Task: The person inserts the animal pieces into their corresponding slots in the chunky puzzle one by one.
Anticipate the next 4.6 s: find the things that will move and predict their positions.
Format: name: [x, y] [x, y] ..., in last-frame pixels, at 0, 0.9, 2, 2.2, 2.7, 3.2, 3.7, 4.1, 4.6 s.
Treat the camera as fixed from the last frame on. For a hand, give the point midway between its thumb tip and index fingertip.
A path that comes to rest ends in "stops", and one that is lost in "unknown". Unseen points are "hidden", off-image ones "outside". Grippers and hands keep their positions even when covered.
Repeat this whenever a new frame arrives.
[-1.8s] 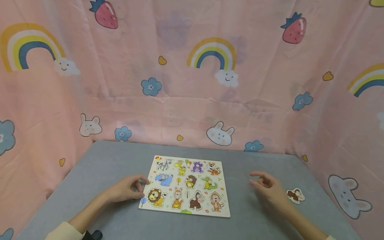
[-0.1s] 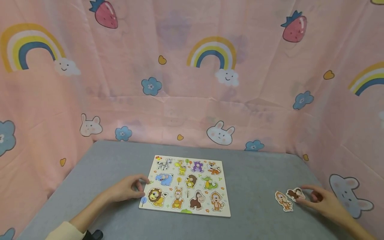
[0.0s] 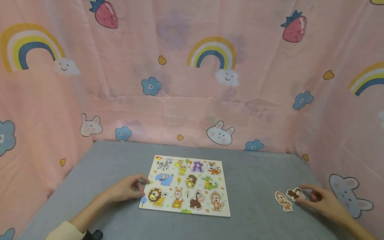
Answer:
dark brown gorilla puzzle piece: [296, 195] [295, 195] [278, 178] [266, 176] [242, 175] [224, 181] [211, 187] [205, 191] [199, 199]
right hand: [301, 191] [300, 192] [283, 176] [272, 173] [247, 173] [228, 178] [216, 184] [211, 187] [206, 194]

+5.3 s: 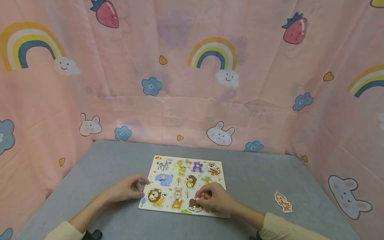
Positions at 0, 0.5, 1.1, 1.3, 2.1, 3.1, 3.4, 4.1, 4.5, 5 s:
right hand: [202, 200] [202, 200] [202, 200] [202, 200] [210, 190] [251, 183] [268, 182] [291, 188] [291, 195] [288, 197]

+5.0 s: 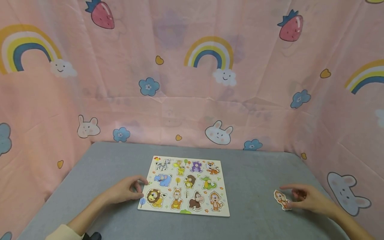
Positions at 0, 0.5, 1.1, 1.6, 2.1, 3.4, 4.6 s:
orange monkey puzzle piece: [282, 200] [282, 200] [282, 200] [280, 199] [261, 195] [217, 199] [215, 201]
right hand: [287, 195] [286, 196] [286, 198] [283, 196] [265, 193] [222, 196] [218, 199]

